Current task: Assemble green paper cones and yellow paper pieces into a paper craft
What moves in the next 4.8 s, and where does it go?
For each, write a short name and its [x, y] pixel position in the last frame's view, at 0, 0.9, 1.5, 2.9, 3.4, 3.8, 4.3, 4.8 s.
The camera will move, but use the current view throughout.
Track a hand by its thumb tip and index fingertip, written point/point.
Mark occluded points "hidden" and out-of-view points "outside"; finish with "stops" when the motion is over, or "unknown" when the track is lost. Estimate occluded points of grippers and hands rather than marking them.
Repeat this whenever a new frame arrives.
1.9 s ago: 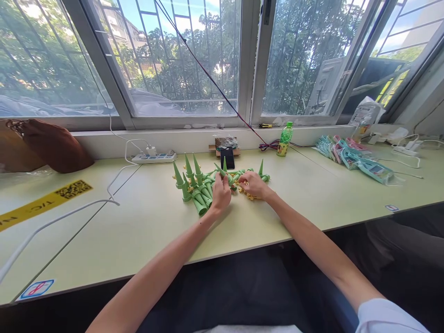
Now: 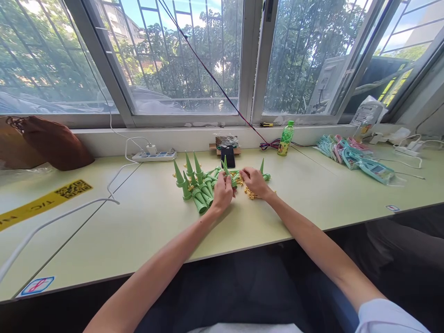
right hand: [239, 171]/[242, 179] [236, 171]/[236, 177] [237, 170]/[238, 177] [236, 173]/[241, 181] [236, 172]/[238, 178] [235, 176]/[231, 175] [234, 176]/[233, 179] [234, 174]/[240, 183]

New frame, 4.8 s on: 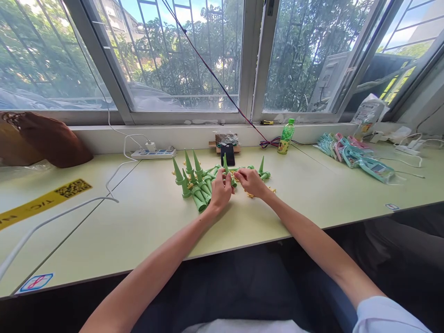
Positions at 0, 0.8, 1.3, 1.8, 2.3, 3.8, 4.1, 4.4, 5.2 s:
green paper cone: [226, 168] [228, 168] [229, 168] [228, 168] [232, 170] [234, 174] [236, 174] [238, 175] [241, 182]
left hand: [231, 173]/[231, 173] [233, 173]/[232, 171] [234, 173]/[233, 170] [234, 173]/[233, 173] [239, 175]/[235, 173] [231, 170]/[231, 180] [235, 171]/[234, 177] [236, 172]/[233, 175] [240, 176]/[235, 176]

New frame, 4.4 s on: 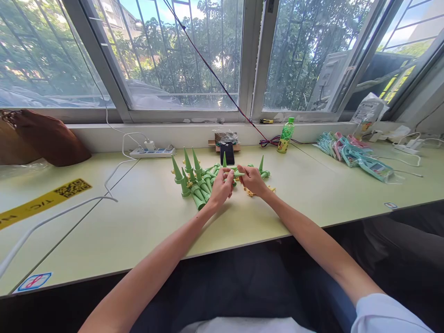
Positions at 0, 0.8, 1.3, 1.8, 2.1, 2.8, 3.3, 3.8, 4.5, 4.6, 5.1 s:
left hand: [235, 170]/[233, 174] [239, 175]/[235, 174] [240, 176]/[234, 176] [239, 178]/[236, 177] [239, 179]/[236, 178] [239, 180]/[237, 181] [239, 180]/[238, 182] [239, 180]/[239, 181] [229, 166]/[234, 181] [230, 166]/[236, 185] [237, 171]/[237, 185]

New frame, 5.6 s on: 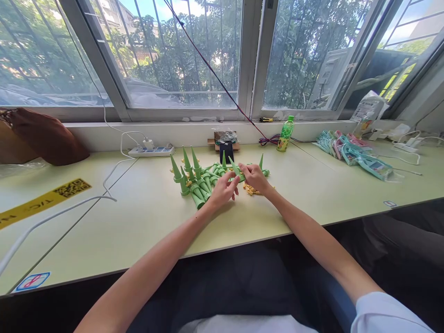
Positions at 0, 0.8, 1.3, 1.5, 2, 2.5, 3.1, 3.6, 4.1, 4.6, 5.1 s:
green paper cone: [237, 171] [237, 172] [237, 173] [237, 174] [242, 179] [240, 179] [238, 178] [238, 176] [237, 172] [236, 173] [237, 176]
left hand: [243, 177]/[239, 182] [241, 178]/[242, 172] [238, 168]/[236, 174] [239, 170]/[235, 174] [241, 176]/[233, 172] [243, 180]/[236, 176] [241, 180]/[237, 176] [239, 180]/[240, 179] [239, 178]/[239, 172] [232, 165]/[236, 181] [236, 169]/[237, 184]

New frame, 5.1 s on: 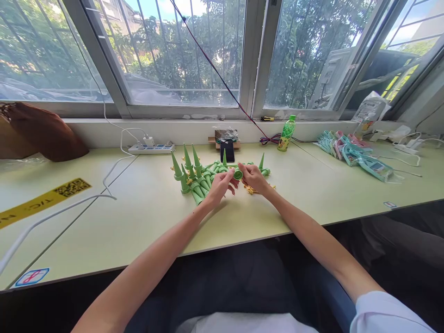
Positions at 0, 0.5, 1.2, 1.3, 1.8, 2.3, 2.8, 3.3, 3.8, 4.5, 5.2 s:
left hand: [237, 168]/[238, 183] [240, 171]/[238, 184] [244, 178]/[241, 179] [243, 178]/[241, 179] [238, 178]/[241, 175] [237, 168]/[235, 173] [241, 170]/[234, 171] [242, 175]/[235, 171] [239, 178]/[237, 173] [239, 176]/[235, 167] [235, 166]/[233, 171]

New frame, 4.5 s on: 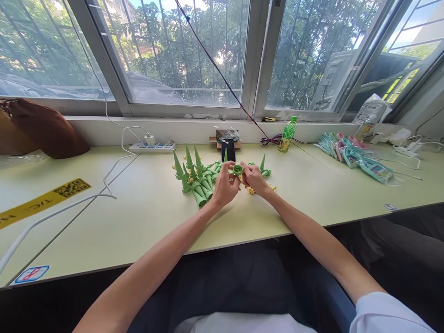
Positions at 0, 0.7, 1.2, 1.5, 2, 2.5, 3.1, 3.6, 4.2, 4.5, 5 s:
left hand: [240, 176]/[236, 167] [236, 166]/[234, 171] [242, 175]/[237, 171] [241, 179]/[236, 168] [237, 181]/[242, 167] [234, 166]/[232, 168] [241, 170]/[237, 171] [244, 177]/[238, 172] [239, 181]/[237, 166] [240, 179]/[236, 166] [233, 164]/[232, 169]
right hand: [240, 160]/[247, 178] [238, 164]/[246, 179] [236, 165]/[246, 179] [236, 165]/[245, 180] [235, 166]/[247, 179] [240, 161]/[246, 178] [238, 165]/[243, 179] [236, 166]/[246, 180] [234, 166]/[245, 180] [236, 164]/[245, 179] [238, 163]/[245, 179]

